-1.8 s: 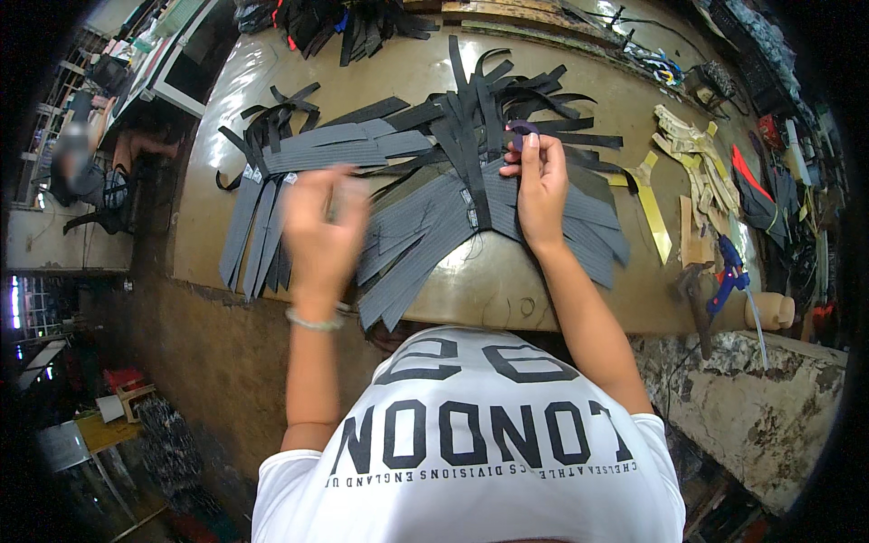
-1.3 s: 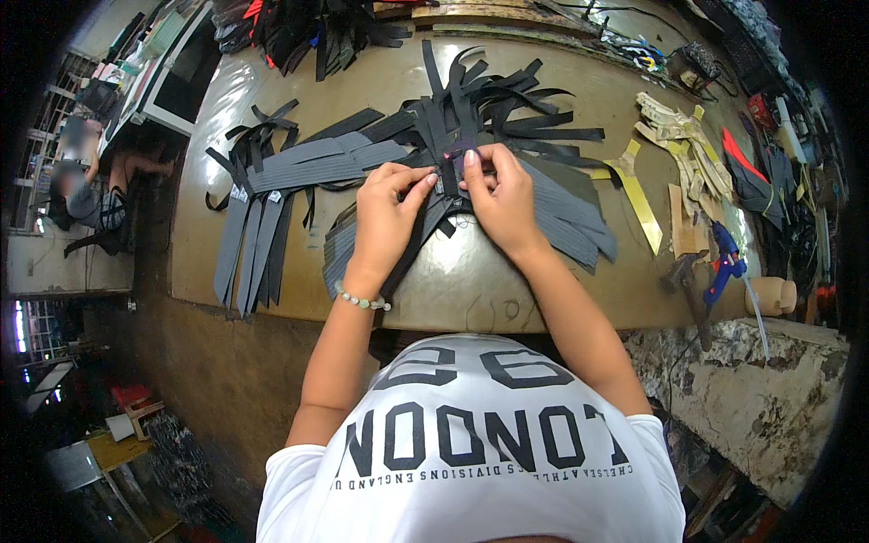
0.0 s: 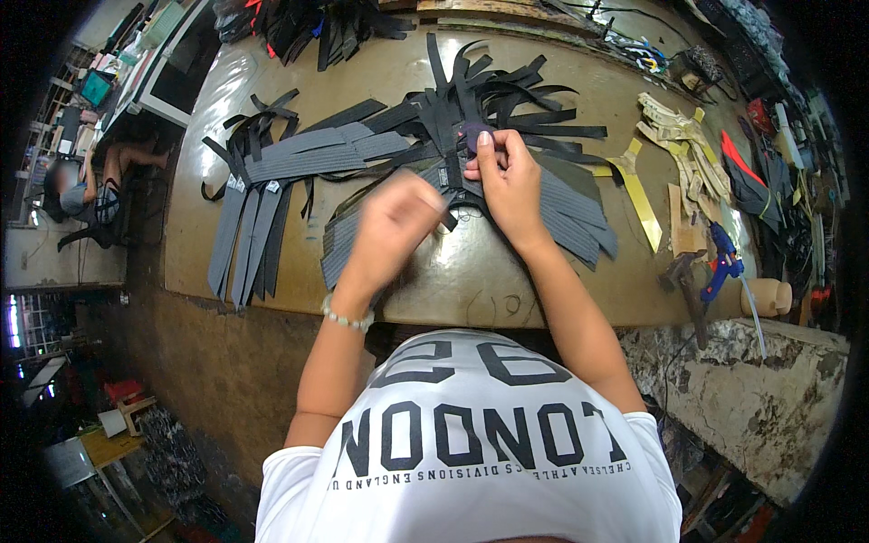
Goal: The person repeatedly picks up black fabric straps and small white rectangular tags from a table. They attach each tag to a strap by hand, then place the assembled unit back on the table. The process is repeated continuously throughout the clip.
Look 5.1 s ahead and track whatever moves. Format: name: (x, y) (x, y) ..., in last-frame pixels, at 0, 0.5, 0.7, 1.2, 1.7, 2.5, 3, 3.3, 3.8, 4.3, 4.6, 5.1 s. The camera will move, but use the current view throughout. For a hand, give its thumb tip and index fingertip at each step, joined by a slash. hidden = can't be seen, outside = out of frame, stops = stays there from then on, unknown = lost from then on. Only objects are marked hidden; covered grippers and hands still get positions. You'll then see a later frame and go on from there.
purple thread snips: (477, 136) (553, 102) (521, 113) (438, 153) (443, 150) (526, 120) (532, 124) (522, 124) (678, 166) (701, 282) (693, 217) (485, 122)
gray and black strap assembly: (454, 176) (449, 169) (442, 155) (438, 163) (440, 163) (445, 146) (272, 63) (242, 174) (253, 150) stops
gray and black strap assembly: hidden hidden hidden hidden hidden (462, 179) (462, 179) (462, 179) (462, 179) (462, 175) (450, 164) (469, 155)
left hand: (438, 208)/(431, 219) (432, 184)/(425, 169) (419, 161)/(415, 154) (423, 166)/(415, 170) (423, 164)/(415, 168) (434, 156)/(452, 128) (244, 77)/(240, 71) (290, 205)/(232, 171) (374, 160)/(361, 140) (458, 181)/(440, 175) (445, 157)/(431, 158) (463, 141)/(447, 143)
right hand: (478, 137)/(478, 149) (567, 110)/(547, 114) (537, 115)/(515, 121) (444, 160)/(453, 155) (451, 148)/(459, 153) (539, 124)/(521, 130) (543, 124)/(526, 130) (535, 127)/(519, 134) (679, 178)/(673, 176) (701, 274)/(705, 280) (684, 219)/(678, 226) (488, 125)/(485, 134)

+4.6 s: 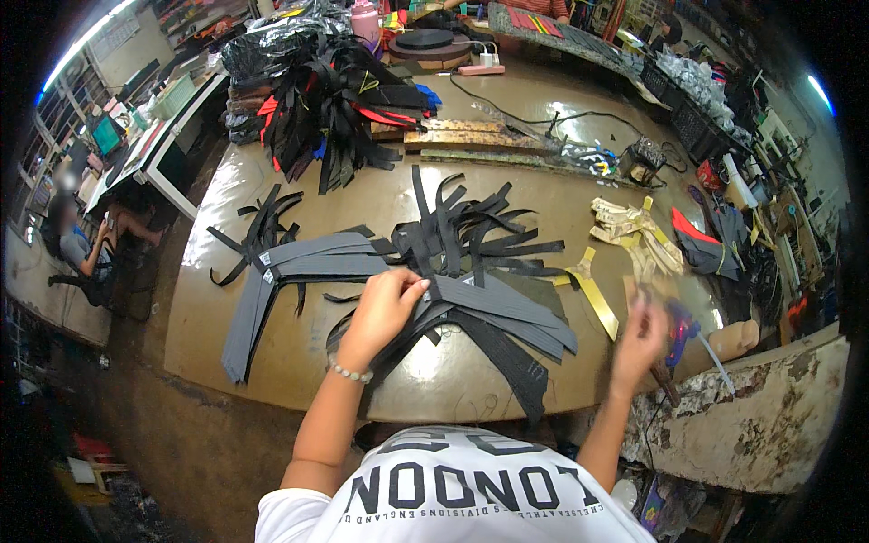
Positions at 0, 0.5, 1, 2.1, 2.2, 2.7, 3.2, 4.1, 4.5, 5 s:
purple thread snips: (644, 299) (461, 250) (446, 262) (470, 243) (508, 227) (439, 265) (425, 277) (442, 260) (451, 252) (512, 231)
gray and black strap assembly: (433, 288) (448, 279) (441, 281) (446, 285) (443, 281) (428, 280) (423, 284) (429, 278) (429, 278) (449, 277)
left hand: (429, 283)/(417, 283) (443, 267)/(430, 268) (426, 261)/(419, 271) (443, 302)/(437, 278) (439, 296)/(433, 274) (417, 280)/(408, 283) (412, 280)/(402, 285) (405, 343)/(393, 327) (481, 416)/(478, 391) (461, 307)/(477, 284)
right hand: (636, 303)/(632, 310) (463, 253)/(461, 260) (448, 269)/(454, 269) (479, 242)/(469, 252) (518, 234)/(507, 239) (442, 269)/(439, 273) (429, 284)/(436, 281) (442, 264)/(444, 272) (456, 255)/(447, 265) (526, 235)/(507, 239)

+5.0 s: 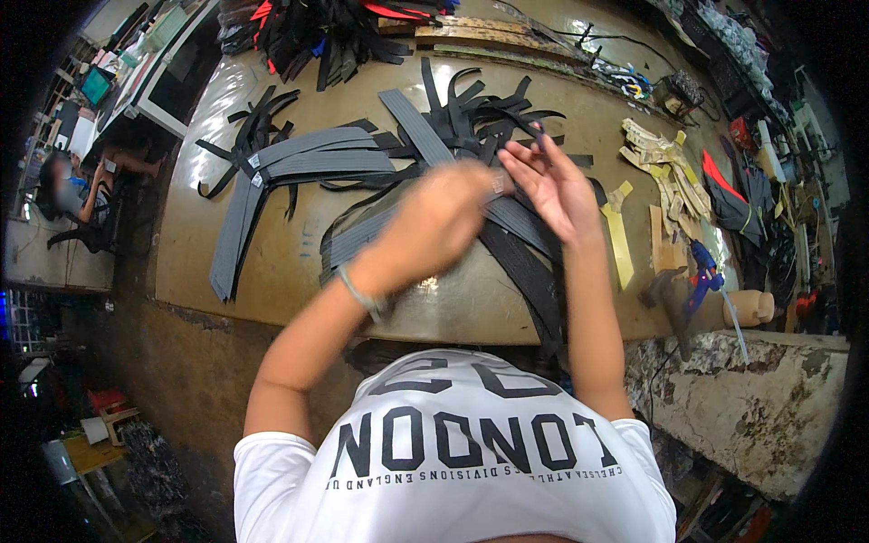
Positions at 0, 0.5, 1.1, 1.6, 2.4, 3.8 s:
purple thread snips: (536, 133) (553, 288) (614, 223) (490, 161) (463, 177) (477, 177)
gray and black strap assembly: (462, 176) (419, 133) (238, 168) stops
gray and black strap assembly: hidden (505, 184) (513, 178) (470, 186) (456, 190) (462, 194)
left hand: (474, 210)/(494, 185) (407, 130)/(392, 120) (515, 187)/(499, 163) (458, 177)/(443, 171) (437, 169)/(427, 176) (443, 199)/(443, 191)
right hand: (551, 140)/(530, 141) (562, 290)/(542, 293) (621, 236)/(601, 239) (493, 164)/(484, 173) (466, 183)/(473, 184) (479, 182)/(482, 185)

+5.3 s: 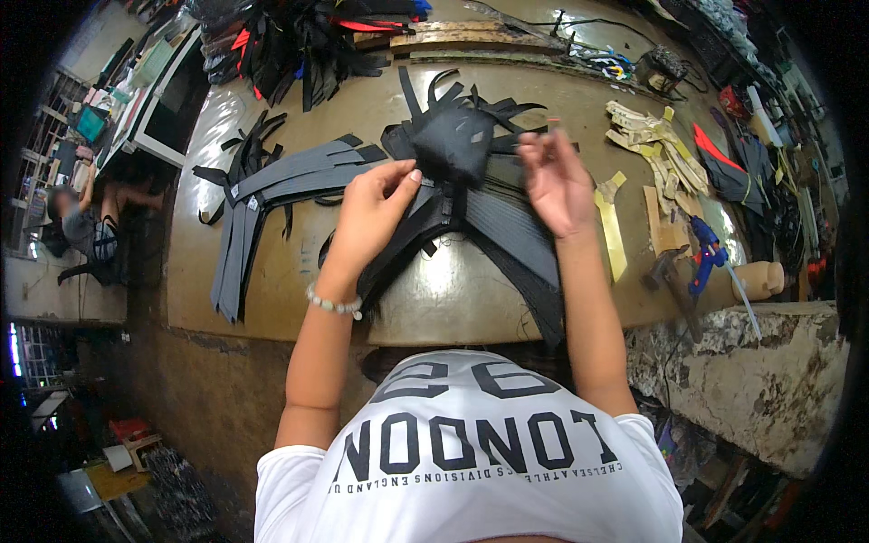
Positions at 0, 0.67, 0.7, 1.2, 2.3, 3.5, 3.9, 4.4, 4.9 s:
purple thread snips: (555, 128) (438, 173) (436, 173) (430, 183) (470, 189) (468, 179) (469, 172) (467, 188) (460, 196)
gray and black strap assembly: (441, 166) (432, 191) (432, 192) (427, 195) (450, 208) stops
left hand: (421, 180)/(412, 169) (419, 184)/(410, 193) (418, 185)/(409, 194) (415, 187)/(406, 193) (428, 200)/(422, 198) (427, 187)/(423, 189) (400, 239)/(392, 234) (446, 209)/(441, 203) (441, 212)/(436, 206)
right hand: (557, 134)/(541, 137) (443, 179)/(450, 181) (441, 180)/(449, 182) (435, 189)/(447, 189) (474, 194)/(481, 195) (471, 182)/(478, 186) (473, 175)/(476, 178) (469, 194)/(474, 195) (464, 205)/(475, 204)

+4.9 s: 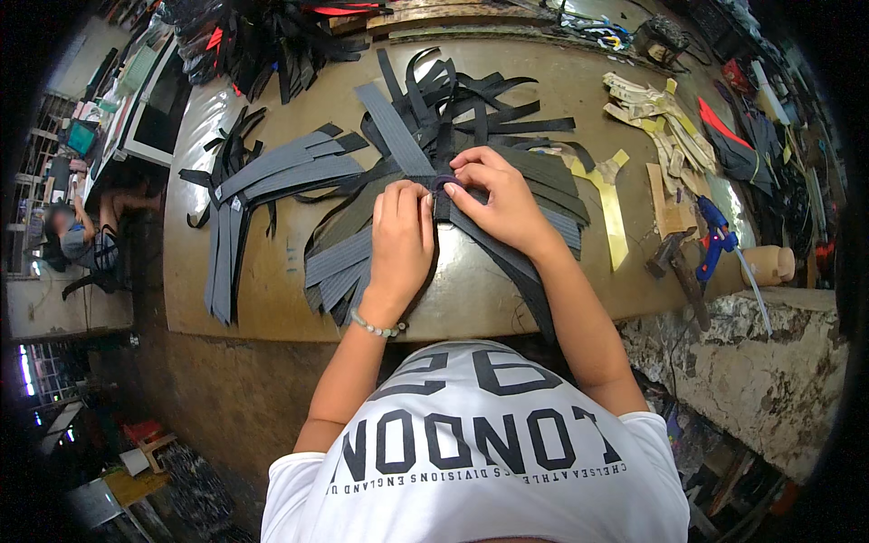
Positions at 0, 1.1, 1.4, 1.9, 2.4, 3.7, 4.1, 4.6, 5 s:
purple thread snips: (447, 182) (413, 184) (425, 170) (666, 232) (678, 245) hidden hidden hidden hidden
gray and black strap assembly: (439, 197) (410, 196) (415, 188) (429, 196) (184, 159) (232, 209) stops
left hand: (427, 200)/(422, 194) (380, 188)/(381, 188) (390, 196)/(388, 188) (417, 213)/(401, 187) (185, 186)/(190, 169) (256, 222)/(220, 207) (254, 218)/(218, 204) (300, 351)/(292, 348) (384, 316)/(378, 315)
right hand: (451, 191)/(463, 189) (420, 193)/(435, 189) (433, 174)/(446, 177) (669, 226)/(669, 239) (686, 251)/(684, 275) (555, 319)/(554, 330) (544, 311)/(543, 319) (542, 306)/(545, 310) (561, 324)/(567, 339)

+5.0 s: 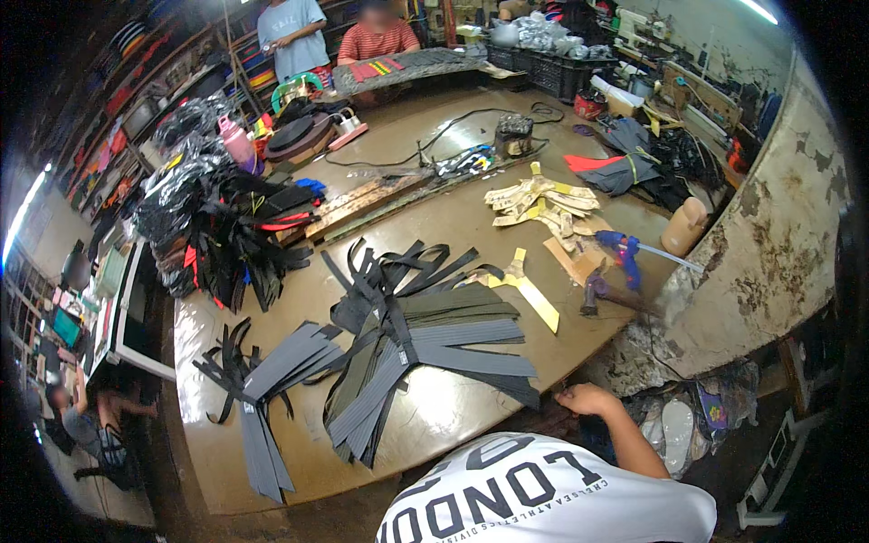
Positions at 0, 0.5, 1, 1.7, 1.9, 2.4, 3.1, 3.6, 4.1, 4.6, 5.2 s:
purple thread snips: hidden hidden hidden (558, 265) (425, 302) (412, 288) (392, 339) (409, 324) (436, 330) (431, 335) (425, 319)
gray and black strap assembly: (409, 354) (409, 354) (409, 354) (404, 342) (392, 339) (398, 340) (392, 345) (403, 340) (412, 341) stops
left hand: (408, 466)/(402, 468) (405, 490)/(402, 496) (404, 519)/(393, 529) (406, 360)/(385, 343) (396, 352)/(376, 335) (386, 339)/(380, 341) (383, 352)/(377, 356) (382, 353)/(377, 357) (378, 354)/(376, 359) (438, 364)/(429, 358) (453, 391)/(445, 387)
right hand: (555, 398)/(569, 406) (605, 323)/(593, 332) (605, 278)/(608, 277) (557, 267)/(554, 274) (437, 309)/(433, 312) (425, 293)/(418, 298) (398, 344)/(404, 340) (411, 329)/(418, 330) (442, 332)/(450, 329) (437, 333)/(444, 330) (428, 312)/(431, 319)

